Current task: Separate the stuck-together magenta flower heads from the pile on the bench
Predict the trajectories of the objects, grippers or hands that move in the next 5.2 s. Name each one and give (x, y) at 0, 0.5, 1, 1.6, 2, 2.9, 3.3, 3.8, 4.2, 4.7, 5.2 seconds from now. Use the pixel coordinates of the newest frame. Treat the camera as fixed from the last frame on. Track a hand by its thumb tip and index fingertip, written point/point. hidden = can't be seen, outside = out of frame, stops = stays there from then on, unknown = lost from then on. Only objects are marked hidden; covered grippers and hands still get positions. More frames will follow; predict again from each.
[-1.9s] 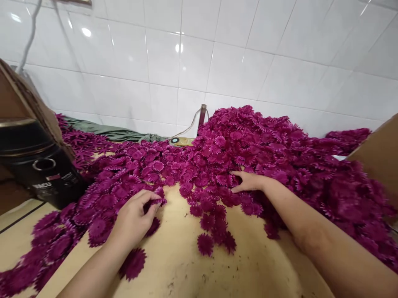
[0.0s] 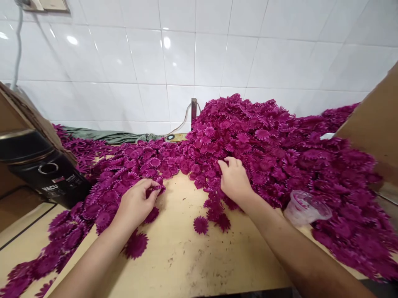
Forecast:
magenta flower head: (157, 188) (189, 194) (217, 197) hidden hidden hidden hidden hidden hidden hidden hidden
small clump of magenta flower heads: hidden hidden hidden hidden hidden hidden hidden hidden (239, 176) (212, 190) (207, 196)
left hand: (156, 189)/(159, 188) (186, 192)/(186, 202) (197, 202)/(193, 222) (198, 221)/(197, 228) (204, 219)/(203, 224) (219, 226)/(216, 234) (217, 229)/(212, 239) (210, 220)/(211, 230) (208, 215)/(211, 224) (214, 194)/(213, 192) (205, 194)/(203, 205)
right hand: (222, 175)/(215, 166) (188, 200)/(188, 194) (223, 193)/(220, 200) (305, 203)/(300, 204) (323, 178)/(312, 178) (300, 203)/(295, 190) (295, 189)/(298, 192) (246, 169)/(248, 159) (236, 179)/(233, 178) (214, 186)/(213, 191) (207, 192)/(212, 202)

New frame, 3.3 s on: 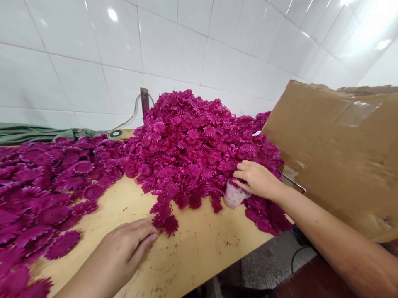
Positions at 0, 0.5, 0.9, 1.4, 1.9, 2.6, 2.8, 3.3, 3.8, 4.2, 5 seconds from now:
small clump of magenta flower heads: hidden hidden (186, 174) (154, 194) (145, 203) (150, 200) (154, 199) (152, 197) (150, 201) (149, 197) (148, 202)
left hand: (158, 237)/(154, 250) (149, 230)/(152, 240) (145, 225)/(150, 235) (154, 200)/(156, 196) (142, 201)/(139, 215) (143, 201)/(147, 203) (152, 202)/(156, 199) (147, 203)/(152, 197) (148, 204)/(152, 205) (151, 203)/(152, 200) (141, 201)/(149, 200)
right hand: (234, 179)/(236, 181) (193, 166)/(197, 156) (182, 178)/(179, 177) (156, 190)/(156, 195) (144, 198)/(152, 209) (157, 196)/(156, 204) (158, 194)/(159, 204) (157, 192)/(150, 193) (155, 191)/(154, 202) (148, 195)/(145, 195) (144, 205)/(144, 191)

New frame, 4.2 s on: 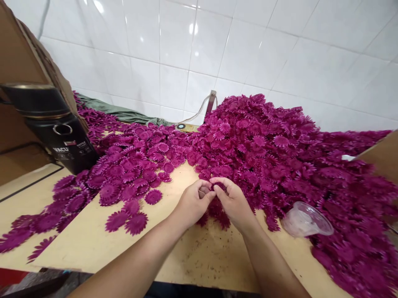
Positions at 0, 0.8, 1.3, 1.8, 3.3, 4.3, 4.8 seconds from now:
small clump of magenta flower heads: hidden hidden (201, 168) (220, 195) (210, 191) (214, 187) (210, 184)
left hand: (216, 192)/(216, 191) (208, 187)/(213, 189) (195, 170)/(200, 164) (227, 200)/(229, 194) (207, 190)/(211, 189) (217, 194)/(216, 189) (212, 192)/(213, 181)
right hand: (215, 185)/(211, 184) (211, 192)/(208, 180) (227, 199)/(221, 196) (227, 188)/(225, 195) (213, 195)/(207, 186) (218, 178)/(217, 189) (215, 181)/(216, 193)

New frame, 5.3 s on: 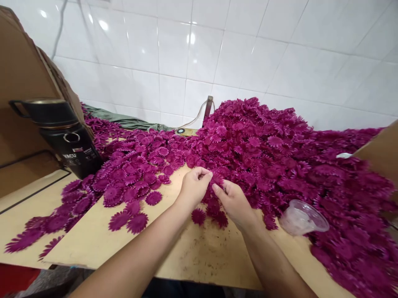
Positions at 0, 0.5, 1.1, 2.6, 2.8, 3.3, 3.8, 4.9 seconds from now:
stack of magenta flower heads: hidden (201, 168) (217, 189) (210, 189) (210, 190) (199, 182) (206, 185) (197, 185)
left hand: (211, 175)/(212, 179) (200, 172)/(201, 165) (219, 189)/(221, 188) (213, 193)/(214, 190) (216, 194)/(215, 193) (205, 178)/(199, 192) (214, 185)/(209, 191) (206, 182)/(200, 192)
right hand: (212, 184)/(210, 188) (217, 188)/(216, 191) (220, 185)/(214, 187) (217, 190)/(209, 185) (218, 185)/(212, 186) (229, 166)/(234, 159) (213, 170)/(211, 176) (223, 158)/(228, 156)

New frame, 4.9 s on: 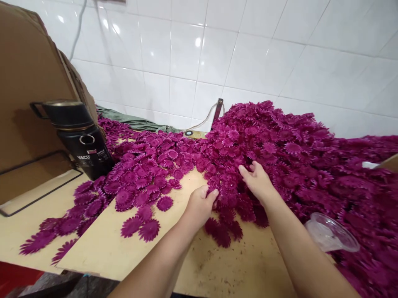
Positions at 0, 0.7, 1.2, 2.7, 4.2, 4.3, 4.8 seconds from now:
left hand: (221, 190)/(215, 200) (222, 193)/(216, 203) (216, 177)/(209, 200) (223, 191)/(220, 200) (222, 197)/(219, 203) (223, 196)/(223, 199) (219, 188)/(212, 201)
right hand: (238, 164)/(242, 162) (235, 166)/(235, 167) (207, 191)/(204, 187) (220, 187)/(224, 195) (241, 171)/(240, 166) (236, 175)/(235, 167) (215, 197)/(215, 188)

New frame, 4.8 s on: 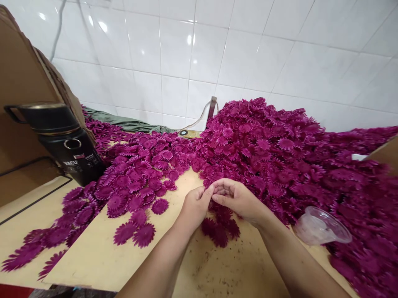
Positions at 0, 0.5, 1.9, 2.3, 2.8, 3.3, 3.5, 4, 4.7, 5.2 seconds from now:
stack of magenta flower heads: (213, 192) (214, 202) (213, 198) (214, 200) (217, 195) (215, 199) (216, 191) (215, 191) (225, 199) (221, 199)
left hand: (215, 188)/(208, 201) (220, 200)/(213, 210) (212, 191)/(212, 205) (220, 198)/(214, 211) (220, 198)/(220, 210) (217, 200)/(216, 203) (217, 195)/(216, 190) (214, 192)/(217, 194) (219, 196)/(221, 191) (223, 200)/(226, 200)
right hand: (211, 198)/(211, 188) (237, 172)/(237, 174) (209, 200)/(212, 197) (247, 172)/(244, 172) (217, 195)/(213, 191) (223, 182)/(225, 190) (225, 181)/(235, 194) (215, 192)/(220, 200) (230, 196)/(236, 207) (225, 193)/(229, 207)

